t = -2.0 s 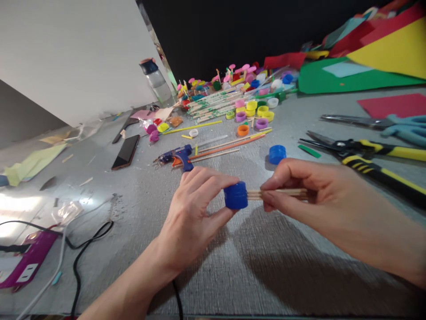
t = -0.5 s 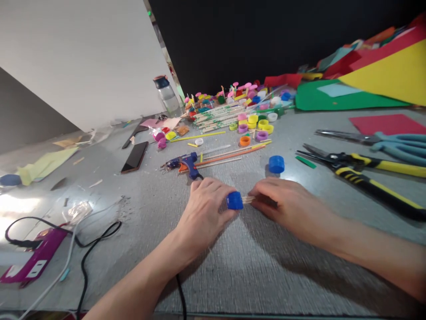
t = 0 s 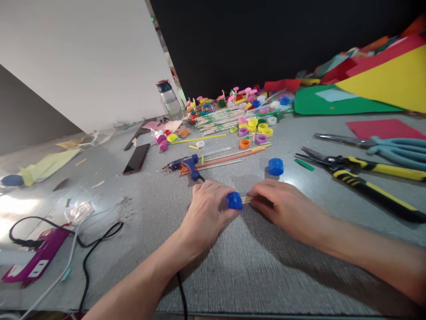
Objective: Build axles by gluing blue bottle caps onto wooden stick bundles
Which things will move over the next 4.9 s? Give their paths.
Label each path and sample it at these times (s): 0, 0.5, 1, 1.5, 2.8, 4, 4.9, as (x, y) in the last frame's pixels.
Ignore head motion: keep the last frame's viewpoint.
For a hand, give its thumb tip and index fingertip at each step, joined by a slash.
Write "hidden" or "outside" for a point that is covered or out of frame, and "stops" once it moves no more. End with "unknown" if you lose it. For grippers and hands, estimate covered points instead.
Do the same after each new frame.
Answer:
right hand: (253, 199)/(252, 206) (250, 199)/(251, 205) (276, 161)/(271, 165) (257, 197)/(262, 200) (256, 195)/(261, 197) (256, 196)/(260, 201) (253, 196)/(257, 197)

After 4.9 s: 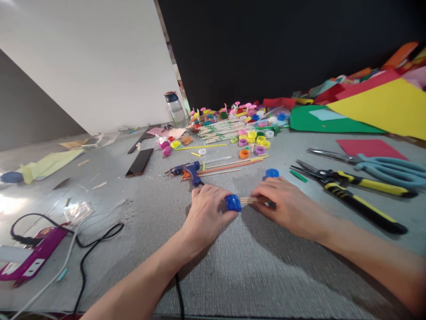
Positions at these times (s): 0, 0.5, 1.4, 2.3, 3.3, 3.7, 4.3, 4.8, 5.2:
right hand: (251, 203)/(255, 204) (252, 201)/(254, 204) (251, 202)/(255, 205) (251, 203)/(251, 204) (249, 203)/(249, 206) (249, 202)/(249, 206) (252, 203)/(248, 198) (255, 204)/(253, 202) (253, 205)/(256, 206)

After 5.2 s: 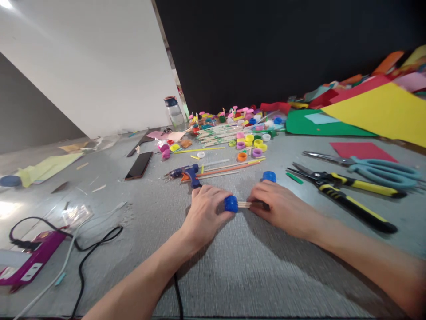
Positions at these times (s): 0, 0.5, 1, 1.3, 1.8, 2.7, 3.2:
joined pair of blue bottle caps: (231, 204) (233, 202) (233, 202) (233, 200) (233, 200) (240, 216) (240, 216)
bundle of short wooden sticks: (248, 204) (249, 202) (248, 202) (248, 200) (248, 200) (255, 193) (243, 202)
left hand: (233, 212)/(235, 198) (235, 209)/(239, 194) (236, 209)/(240, 195) (234, 208)/(238, 193) (233, 208)/(237, 194) (240, 205)/(236, 189) (253, 215)/(250, 209)
right hand: (251, 207)/(254, 208) (248, 205)/(252, 206) (248, 204)/(252, 207) (248, 203)/(252, 205) (248, 202)/(251, 205) (254, 195)/(250, 204) (247, 205)/(240, 209)

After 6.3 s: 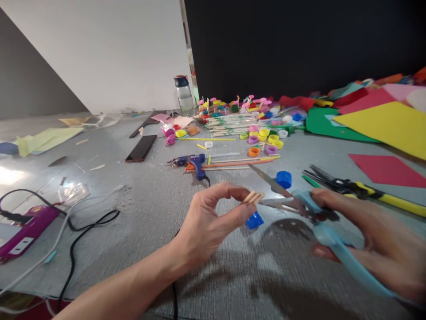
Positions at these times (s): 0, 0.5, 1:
scissors with light blue handles: (310, 211) (306, 219) (304, 218)
left hand: (256, 205)/(253, 202) (258, 210)/(255, 209) (259, 212)/(260, 211)
right hand: (313, 243)/(306, 198) (314, 233)/(312, 223) (318, 237)/(306, 217)

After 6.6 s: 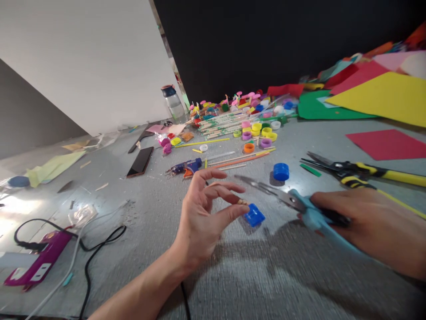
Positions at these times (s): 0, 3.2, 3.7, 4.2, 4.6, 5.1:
bundle of short wooden sticks: (242, 204) (235, 208) (242, 211) (249, 211) (251, 203) (255, 191)
left hand: (253, 206)/(225, 179) (250, 200)/(241, 191) (249, 209)/(239, 204) (245, 201)/(234, 202) (253, 205)/(246, 198) (237, 188)/(233, 196)

